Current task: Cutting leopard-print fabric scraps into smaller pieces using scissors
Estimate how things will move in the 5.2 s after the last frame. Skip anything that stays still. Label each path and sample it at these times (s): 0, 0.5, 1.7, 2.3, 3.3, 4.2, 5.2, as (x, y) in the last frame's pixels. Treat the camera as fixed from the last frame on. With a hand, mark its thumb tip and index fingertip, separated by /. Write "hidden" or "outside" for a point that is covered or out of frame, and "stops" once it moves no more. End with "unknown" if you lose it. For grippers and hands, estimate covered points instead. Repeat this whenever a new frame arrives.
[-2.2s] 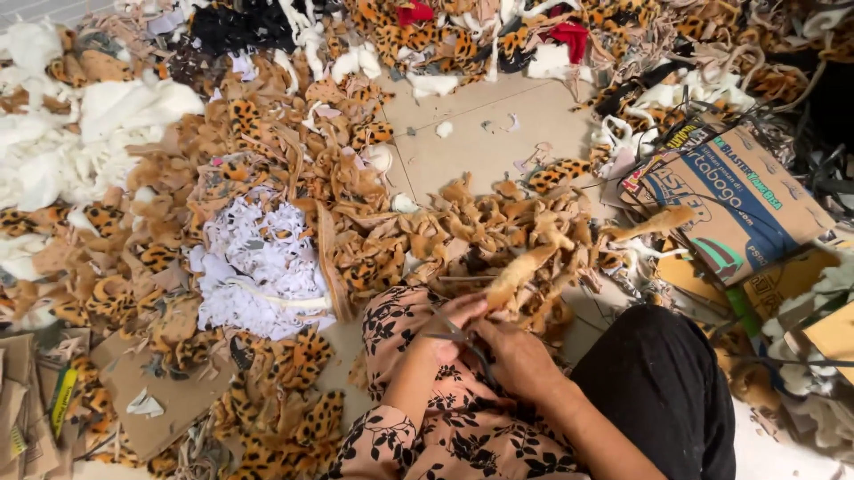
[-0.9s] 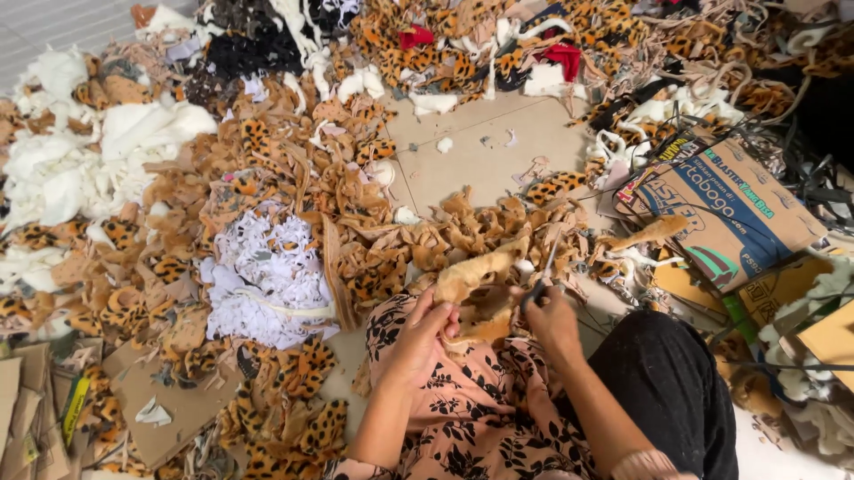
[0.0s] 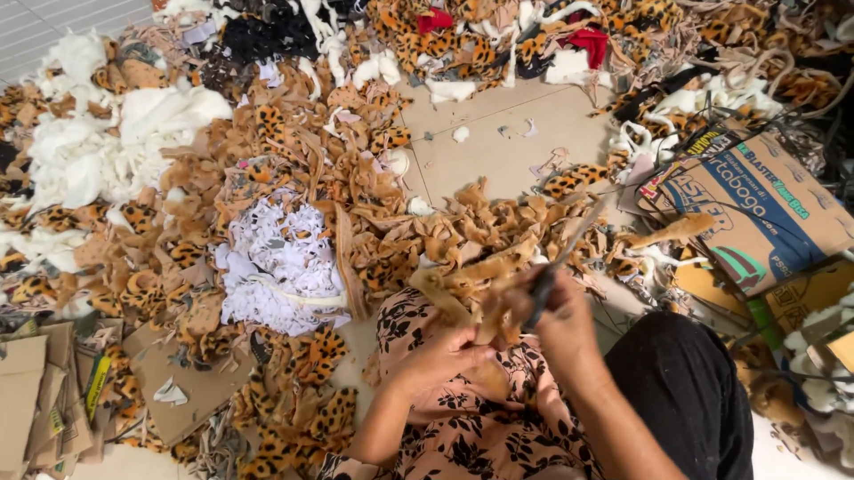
black-handled scissors: (551, 273) (535, 377) (510, 334) (578, 288) (472, 352) (449, 390) (514, 381)
long tan furry fabric strip: (474, 287) (483, 285) (481, 283) (490, 287) (466, 290) (507, 308) (492, 308)
left hand: (488, 355)/(486, 357) (463, 326)/(471, 314) (502, 354)/(504, 360) (545, 352)/(553, 332) (407, 339)/(435, 347) (475, 350)/(491, 337) (460, 356)/(479, 321)
right hand: (508, 296)/(517, 294) (542, 392)/(513, 389) (509, 363)/(499, 362) (552, 326)/(560, 310) (465, 357)/(463, 350) (459, 399)/(448, 377) (528, 419)/(516, 407)

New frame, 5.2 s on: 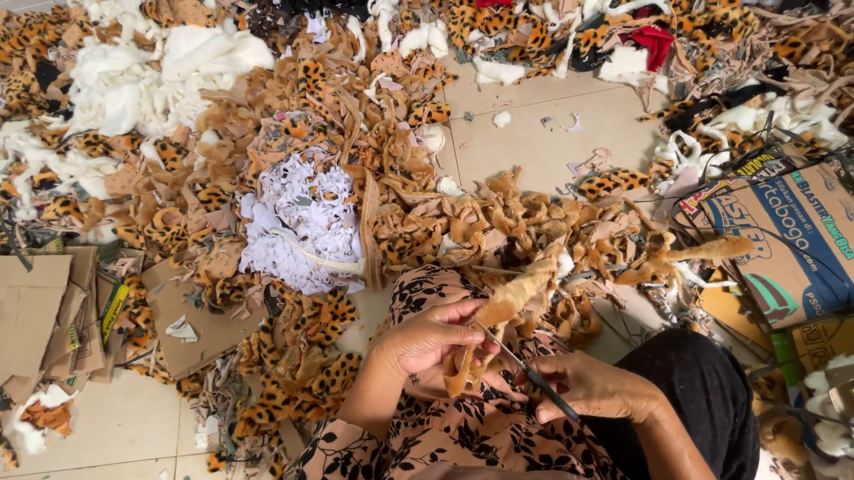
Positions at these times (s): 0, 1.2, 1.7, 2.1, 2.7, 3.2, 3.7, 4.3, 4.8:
black-handled scissors: (526, 371) (533, 299) (553, 304) (580, 333) (551, 305) (608, 324) (613, 339) (446, 327) (457, 326)
long tan furry fabric strip: (514, 296) (499, 316) (509, 310) (524, 308) (518, 297) (491, 285) (477, 324) (426, 320) (454, 313)
left hand: (475, 338)/(497, 306) (514, 313)/(528, 295) (521, 306)/(537, 297) (492, 273)/(508, 278) (488, 339)/(496, 341) (413, 275)/(425, 273) (360, 303)/(367, 304) (403, 321)/(412, 300) (455, 341)/(463, 332)
right hand: (536, 409)/(523, 396) (532, 328)/(514, 331) (515, 329)/(530, 308) (555, 338)/(563, 326) (520, 310)/(536, 301) (586, 342)/(587, 319) (606, 354)/(602, 340) (439, 346)/(441, 319) (485, 347)/(465, 316)

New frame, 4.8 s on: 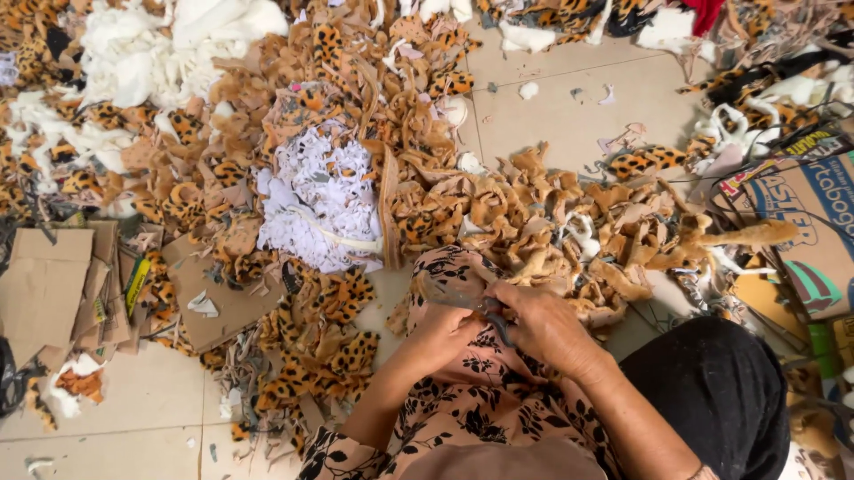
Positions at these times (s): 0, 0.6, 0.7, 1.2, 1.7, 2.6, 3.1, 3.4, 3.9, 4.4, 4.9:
black-handled scissors: (483, 309) (530, 368) (526, 351) (520, 329) (578, 320) (550, 287) (627, 277) (544, 345) (529, 314) (504, 344) (522, 301)
long tan furry fabric strip: (480, 296) (530, 261) (533, 267) (557, 287) (665, 274) (564, 306) (506, 306) (524, 285) (519, 265) (460, 241) (457, 218)
left hand: (481, 325)/(489, 316) (460, 299)/(468, 284) (463, 309)/(474, 291) (482, 302)/(495, 274) (551, 298)/(546, 308) (507, 289)/(506, 289) (447, 327)/(434, 310) (466, 299)/(467, 291) (479, 315)/(484, 302) (499, 318)/(514, 307) (521, 303)/(526, 303)
right hand: (511, 332)/(491, 300) (531, 396)/(496, 389) (524, 384)/(499, 381) (510, 362)/(507, 319) (577, 350)/(543, 336) (541, 316)/(545, 289) (604, 291)/(609, 266) (536, 371)/(539, 375) (534, 344)/(511, 335) (511, 384)/(508, 372) (518, 330)/(514, 338)

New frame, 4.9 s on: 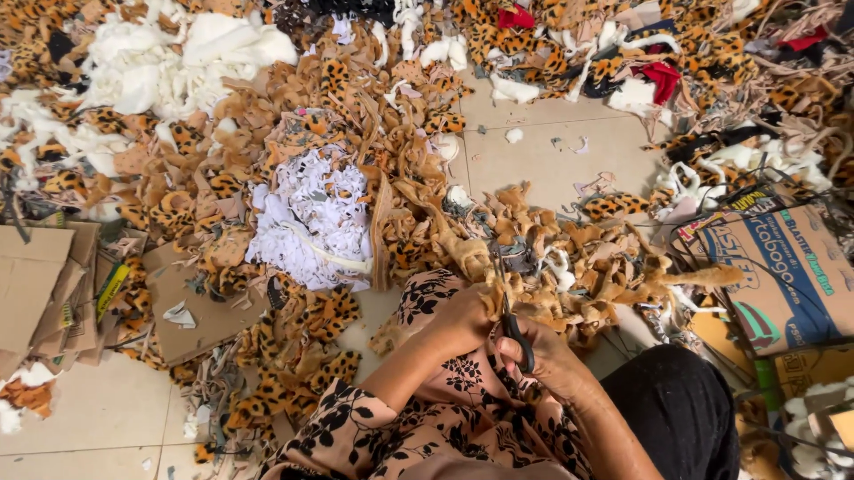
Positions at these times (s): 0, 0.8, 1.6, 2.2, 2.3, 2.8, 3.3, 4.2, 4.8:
black-handled scissors: (508, 320) (518, 327) (575, 291) (544, 294) (542, 307) (534, 298) (617, 279) (572, 288) (468, 351)
tangled tan fabric scrap: (514, 293) (503, 296) (515, 323) (489, 314) (480, 316) (448, 293) (459, 302) (452, 312) (467, 296)
left hand: (506, 324)/(510, 324) (496, 314)/(502, 307) (490, 313)/(485, 301) (459, 305)/(464, 302) (440, 299)/(444, 298) (397, 288)/(403, 285) (409, 298)/(409, 295) (396, 339)/(402, 330) (457, 323)/(462, 302)
right hand: (504, 346)/(499, 355) (485, 350)/(496, 335) (562, 296)/(579, 279) (523, 314)/(538, 297) (547, 324)/(551, 297) (530, 316)/(531, 293) (590, 303)/(606, 289) (552, 289)/(570, 279) (462, 351)/(460, 344)

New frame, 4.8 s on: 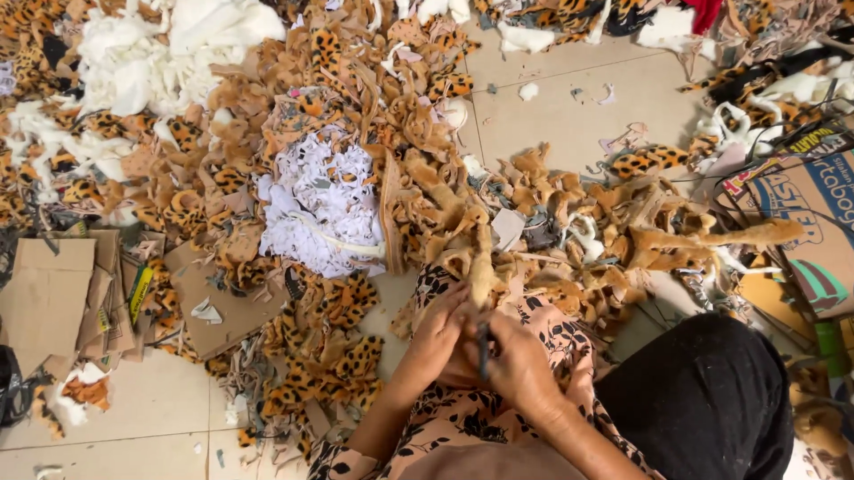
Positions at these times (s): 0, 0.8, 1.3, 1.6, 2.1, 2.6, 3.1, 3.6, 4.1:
black-handled scissors: (482, 340) (535, 299) (585, 303) (534, 369) (521, 341) (514, 330) (581, 294) (642, 243) (601, 253)
tangled tan fabric scrap: (478, 283) (478, 281) (497, 285) (489, 285) (493, 288) (495, 293) (503, 295) (480, 299) (476, 291)
left hand: (469, 311)/(474, 287) (497, 320)/(495, 284) (490, 308)/(495, 309) (480, 306)/(482, 291) (498, 326)/(505, 275) (514, 346)/(516, 353) (517, 314)/(514, 333) (497, 308)/(510, 289) (498, 310)/(512, 290)
right hand: (476, 340)/(473, 333) (532, 308)/(536, 277) (550, 332)/(560, 308) (531, 390)/(510, 389) (508, 379)/(506, 368) (507, 366)/(492, 352) (543, 330)/(544, 326) (627, 254)/(623, 229) (576, 262)/(595, 258)

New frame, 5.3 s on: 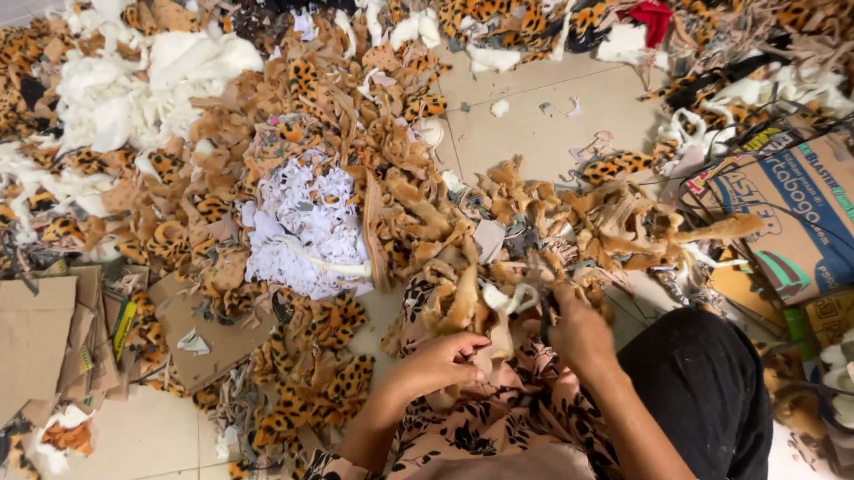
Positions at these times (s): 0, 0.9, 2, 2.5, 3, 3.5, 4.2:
black-handled scissors: (547, 296) (608, 322) (571, 381) (531, 369) (537, 351) (534, 322) (576, 302)
tangled tan fabric scrap: (470, 313) (498, 314) (494, 328) (495, 328) (494, 317) (482, 318) (502, 311)
curled white fabric strip: (511, 299) (503, 252) stops
left hand: (480, 375)/(488, 344) (506, 331)/(514, 327) (488, 329)/(500, 314) (497, 335)/(479, 270) (515, 325)/(527, 325) (529, 313)/(525, 328) (517, 308)/(529, 293)
right hand: (532, 325)/(549, 299) (585, 334)/(591, 310) (569, 414)/(562, 418) (532, 399)/(501, 381) (541, 400)/(513, 367) (543, 368)/(531, 362) (549, 324)/(554, 315)

